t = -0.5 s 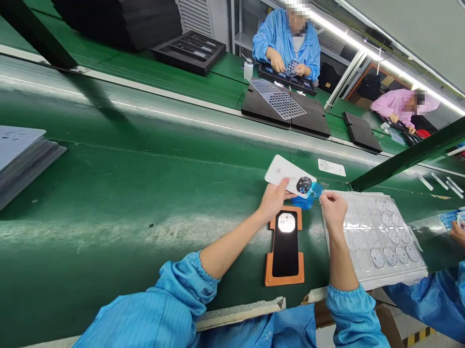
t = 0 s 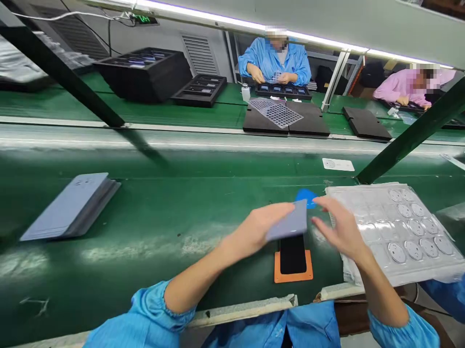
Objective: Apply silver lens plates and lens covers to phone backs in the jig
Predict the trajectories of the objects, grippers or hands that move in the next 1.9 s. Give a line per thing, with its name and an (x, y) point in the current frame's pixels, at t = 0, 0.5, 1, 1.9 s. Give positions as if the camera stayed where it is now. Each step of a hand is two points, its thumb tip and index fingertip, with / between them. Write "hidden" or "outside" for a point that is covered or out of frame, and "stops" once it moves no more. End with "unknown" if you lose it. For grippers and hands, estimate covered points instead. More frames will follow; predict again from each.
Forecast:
phone back cover, white outside and grey inside: (289, 221) (296, 240) (293, 244) (312, 229)
left hand: (282, 219)/(294, 210) (282, 237)/(294, 229) (280, 243)/(288, 230) (288, 232)/(289, 213)
right hand: (317, 217)/(311, 207) (309, 237)/(298, 230) (306, 240)/(294, 227) (318, 236)/(307, 228)

